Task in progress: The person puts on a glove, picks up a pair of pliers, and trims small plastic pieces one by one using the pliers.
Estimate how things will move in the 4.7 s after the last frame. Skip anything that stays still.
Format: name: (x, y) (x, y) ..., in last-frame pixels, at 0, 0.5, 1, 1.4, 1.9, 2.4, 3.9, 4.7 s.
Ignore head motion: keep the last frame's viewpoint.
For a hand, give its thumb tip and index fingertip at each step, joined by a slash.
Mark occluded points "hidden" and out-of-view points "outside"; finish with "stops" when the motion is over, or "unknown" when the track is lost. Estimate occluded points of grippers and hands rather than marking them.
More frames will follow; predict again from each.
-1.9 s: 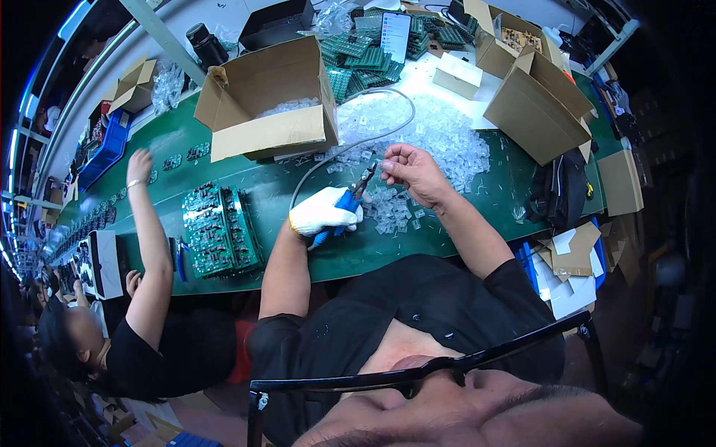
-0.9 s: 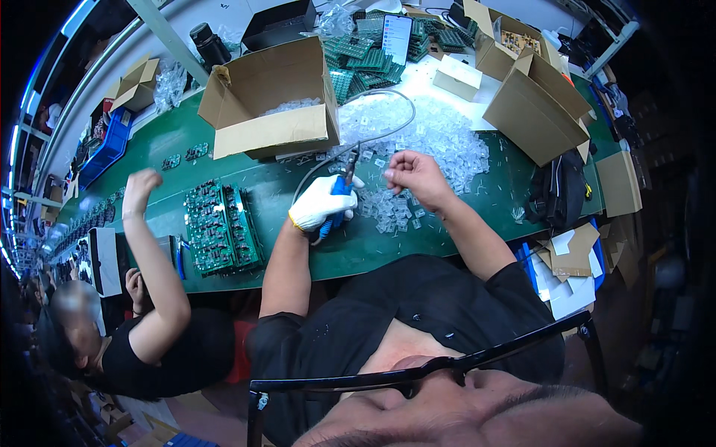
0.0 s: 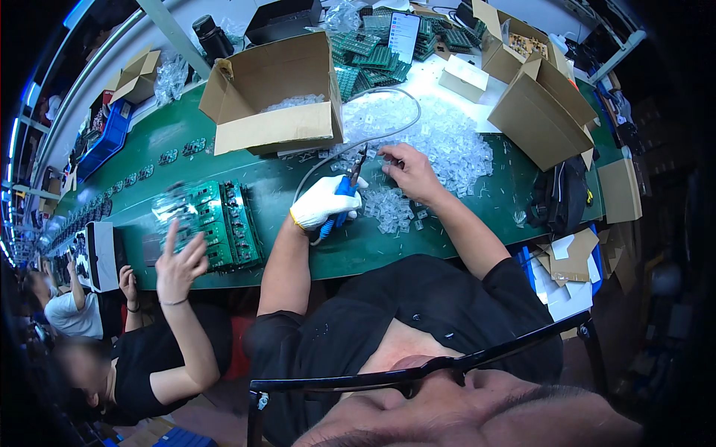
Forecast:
right hand: (386, 169)/(383, 152) (393, 157)/(388, 152) (383, 162)/(382, 157) (387, 170)/(387, 166) (373, 160)/(371, 150) (384, 162)/(385, 156) (385, 165)/(389, 139) (387, 163)/(385, 152)

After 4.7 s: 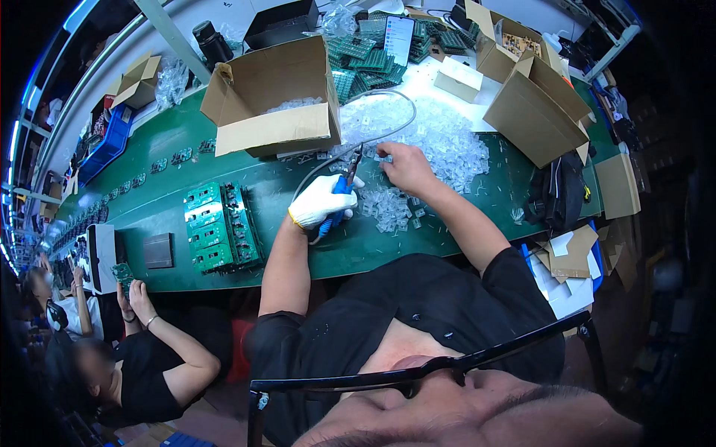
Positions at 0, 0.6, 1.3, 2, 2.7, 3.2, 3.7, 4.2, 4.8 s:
small clear plastic piece: hidden (390, 150) (378, 154) (376, 157) hidden hidden hidden hidden hidden
left hand: (357, 199)/(360, 189) (360, 204)/(363, 193) (361, 206)/(366, 194) (361, 203)/(362, 195) (357, 199)/(361, 187) (360, 205)/(364, 192) (362, 212)/(367, 195) (361, 213)/(360, 200) (365, 198)/(357, 167)
right hand: (383, 164)/(381, 153) (395, 155)/(389, 149) (383, 153)/(379, 147) (383, 160)/(380, 153) (378, 164)/(377, 154) (385, 158)/(380, 148) (380, 159)/(380, 145) (381, 162)/(381, 146) (381, 187)/(382, 167)

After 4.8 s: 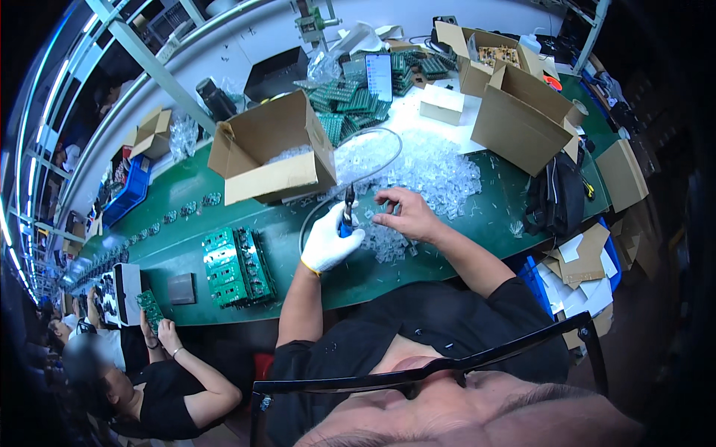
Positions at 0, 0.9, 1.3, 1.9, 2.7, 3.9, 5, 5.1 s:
blue-handled pliers: (347, 219) (336, 243) (332, 246) (346, 248) (379, 268) (361, 257) (376, 261) (376, 262)
small clear plastic piece: hidden hidden hidden (425, 208) (402, 237) hidden hidden hidden
small clear plastic piece: hidden hidden hidden hidden hidden (423, 198) (408, 228) (407, 230)
left hand: (362, 233)/(353, 205) (359, 248)/(340, 219) (358, 257)/(327, 221) (364, 262)/(340, 223) (379, 288)/(372, 249) (369, 284)/(372, 267) (382, 290)/(378, 278) (383, 292)/(377, 279)
right hand: (376, 221)/(376, 202) (352, 251)/(342, 224) (435, 217)/(432, 205) (429, 210)/(428, 206) (407, 241)/(404, 222) (427, 203)/(425, 192) (417, 224)/(410, 220) (415, 227)/(408, 223)

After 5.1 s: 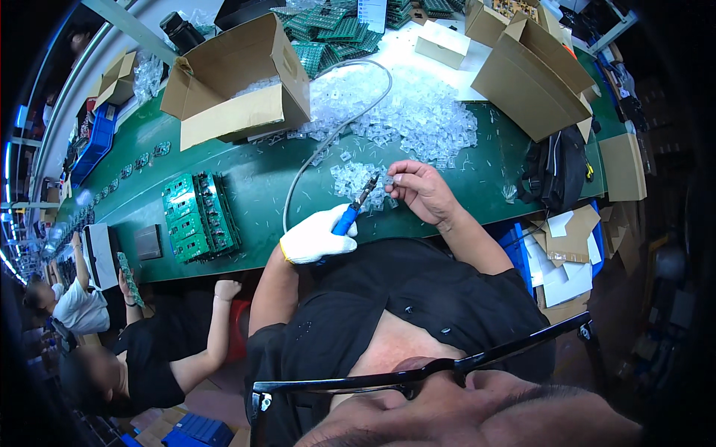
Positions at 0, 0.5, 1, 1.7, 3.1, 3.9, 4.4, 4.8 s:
blue-handled pliers: (350, 213) (353, 214) (346, 214) (341, 209) (349, 212) (346, 211) (340, 204) (338, 203)
small clear plastic piece: hidden hidden hidden (408, 153) (384, 173) (383, 178) hidden hidden
left hand: (355, 248)/(350, 231) (357, 250)/(351, 234) (351, 237)/(349, 219) (348, 239)/(350, 218) (354, 241)/(350, 227) (352, 235)/(354, 216) (344, 233)/(352, 211) (345, 232)/(352, 210)
right hand: (397, 176)/(390, 171) (391, 180)/(387, 171) (391, 187)/(388, 173) (415, 159)/(411, 148) (391, 174)/(391, 149) (386, 182)/(389, 164) (397, 172)/(399, 158) (410, 153)/(407, 141)

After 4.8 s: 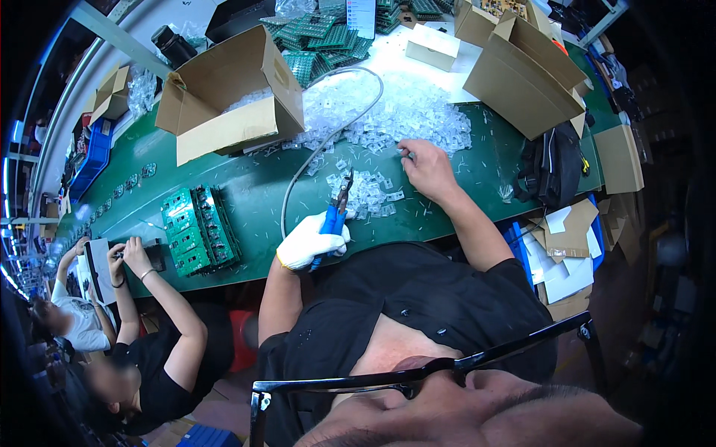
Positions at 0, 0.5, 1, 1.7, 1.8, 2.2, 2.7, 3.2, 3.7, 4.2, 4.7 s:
blue-handled pliers: (336, 212) (336, 212) (336, 211) (351, 221) (350, 219) (348, 222) (344, 219) (342, 219) (349, 224) stops
small clear plastic piece: hidden hidden (428, 171) (387, 184) (379, 185) (376, 187) (386, 194) hidden hidden hidden hidden
small clear plastic piece: hidden hidden hidden hidden hidden hidden hidden (421, 169) (387, 184) (392, 186) (378, 186)
left hand: (343, 240)/(350, 218) (342, 241)/(348, 220) (343, 239)/(349, 222) (357, 249)/(348, 238) (357, 250)/(347, 239) (354, 252)/(348, 239) (349, 244)/(354, 228) (349, 247)/(353, 227) (353, 252)/(358, 227) stops
right hand: (405, 159)/(401, 146) (436, 159)/(432, 150) (433, 175)/(431, 162) (396, 178)/(394, 172) (388, 182)/(387, 175) (384, 184)/(382, 178) (387, 197)/(387, 192) (425, 169)/(419, 158) (388, 187)/(385, 168) (396, 187)/(389, 168) (384, 188)/(384, 172)

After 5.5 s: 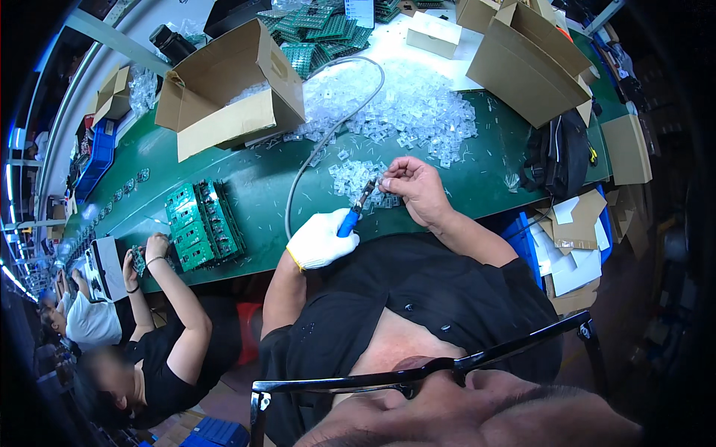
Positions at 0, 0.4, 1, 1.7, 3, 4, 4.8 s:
small clear plastic piece: hidden hidden hidden (406, 138) (381, 177) (391, 158) (373, 175)
right hand: (386, 182)/(389, 170) (392, 181)/(395, 169) (390, 186)/(391, 175) (411, 143)/(409, 133) (381, 181)/(384, 175) (391, 156)/(388, 150) (378, 175)/(376, 172)

